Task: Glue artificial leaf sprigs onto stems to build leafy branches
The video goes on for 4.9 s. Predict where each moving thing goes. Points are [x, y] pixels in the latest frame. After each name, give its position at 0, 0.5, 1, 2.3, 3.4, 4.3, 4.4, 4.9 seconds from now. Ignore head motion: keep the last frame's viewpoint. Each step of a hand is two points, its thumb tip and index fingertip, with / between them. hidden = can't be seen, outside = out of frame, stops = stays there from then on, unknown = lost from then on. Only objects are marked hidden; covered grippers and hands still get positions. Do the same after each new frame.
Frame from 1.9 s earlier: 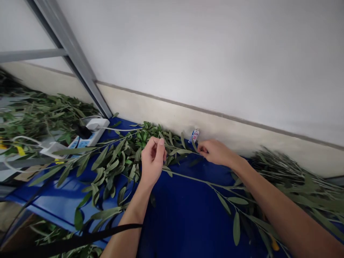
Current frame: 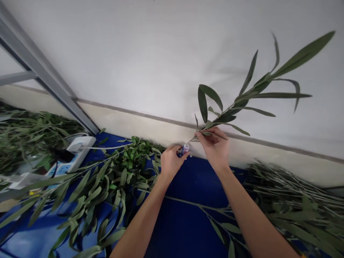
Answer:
olive leaf sprig: [251, 95] [231, 94] [228, 99] [229, 97] [252, 105] [281, 133] [298, 141] outside
left hand: [188, 153]/[183, 149] [188, 152]/[183, 152] [188, 152]/[183, 151] [188, 153]/[183, 150] [188, 153]/[183, 150] [187, 155]/[184, 157] [196, 163]/[192, 164] [241, 216]/[236, 204]
right hand: [197, 134]/[202, 136] [195, 134]/[199, 136] [194, 134]/[198, 136] [193, 135]/[197, 136] [197, 134]/[203, 138] [232, 142]/[239, 145] [247, 147]/[255, 151] [329, 203]/[329, 207]

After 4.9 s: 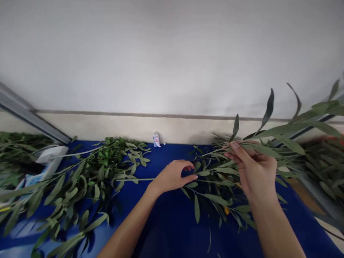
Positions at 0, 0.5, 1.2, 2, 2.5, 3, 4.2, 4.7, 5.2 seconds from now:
olive leaf sprig: [285, 130] [328, 186] [333, 175] [311, 168] [307, 164] [299, 170] hidden hidden hidden
long branch with olive leaves: [210, 185] [209, 183] [211, 168] [208, 169] [210, 168] [212, 171] [227, 174] [236, 164] [261, 136]
left hand: [198, 177]/[196, 171] [200, 181]/[205, 166] [198, 172]/[199, 155] [199, 173]/[200, 155] [199, 174]/[202, 157] [198, 176]/[202, 159] [147, 181]/[156, 177] [138, 175]/[143, 161] [154, 172]/[159, 170]
right hand: [232, 145]/[236, 148] [272, 183]/[275, 184] [278, 170]/[279, 172] [259, 167]/[260, 169] [257, 168]/[258, 169] [251, 174]/[249, 176] [170, 181]/[170, 174] [185, 173]/[175, 168] [192, 160]/[176, 157]

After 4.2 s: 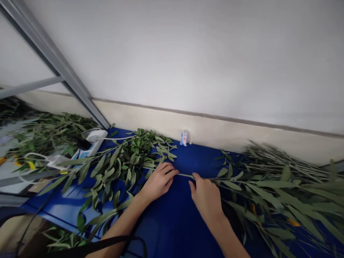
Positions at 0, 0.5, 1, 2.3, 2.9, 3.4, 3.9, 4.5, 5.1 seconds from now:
long branch with olive leaves: [255, 188] [261, 180] [317, 151] [173, 126] [169, 141] [175, 150] [181, 148] [202, 128] [204, 142]
left hand: [172, 175]/[180, 173] [165, 167]/[172, 154] [184, 167]/[189, 166] unknown
right hand: [194, 180]/[194, 173] [212, 175]/[201, 168] [232, 163]/[211, 156] [270, 186]/[256, 187] [258, 184]/[245, 178] [275, 186]/[261, 177] [280, 191]/[268, 183] [280, 191]/[269, 182] [283, 192]/[273, 184]

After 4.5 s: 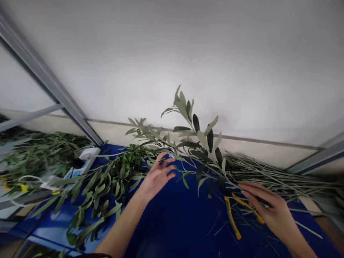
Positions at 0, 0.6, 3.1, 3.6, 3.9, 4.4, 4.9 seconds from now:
long branch with olive leaves: [185, 143] [186, 156] hidden hidden hidden hidden hidden
left hand: [167, 170]/[166, 155] [165, 161]/[164, 152] [178, 186]/[180, 180] [176, 186]/[178, 181] [173, 184]/[176, 180] stops

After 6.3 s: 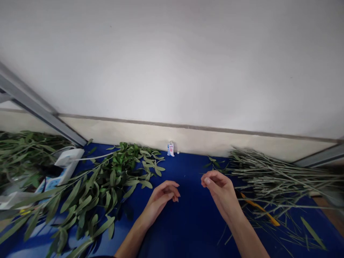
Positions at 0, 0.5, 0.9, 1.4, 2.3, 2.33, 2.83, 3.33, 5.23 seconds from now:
bare forked stem: hidden hidden hidden hidden hidden hidden [286, 186] [199, 180] [181, 193]
left hand: [174, 193]/[179, 187] [174, 194]/[178, 187] [173, 194]/[177, 186] [170, 190]/[174, 183] [232, 189]/[231, 188] [233, 189]/[232, 188] [224, 175]/[220, 168] [158, 169]/[157, 168] [124, 209]/[123, 202]
right hand: [205, 176]/[205, 179] [195, 176]/[195, 179] [206, 173]/[207, 186] [212, 177]/[215, 185] [273, 169]/[268, 166] [272, 169]/[268, 166] [257, 180]/[243, 171] [219, 185]/[213, 182] unknown

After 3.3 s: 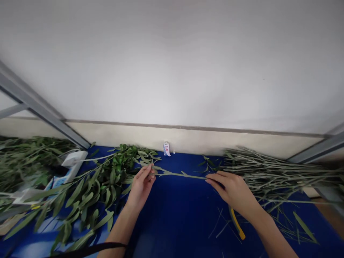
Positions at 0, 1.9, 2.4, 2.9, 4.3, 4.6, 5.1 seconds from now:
bare forked stem: [191, 176] [174, 189] stops
olive leaf sprig: [62, 192] [62, 192] [62, 192] [39, 183] [154, 174] [151, 178] [167, 166]
left hand: [152, 167]/[153, 166] [121, 203]/[121, 198] [96, 171]/[95, 165] [89, 168]/[97, 159] [174, 175]/[173, 171] [175, 176]/[173, 172] [178, 174]/[178, 163]

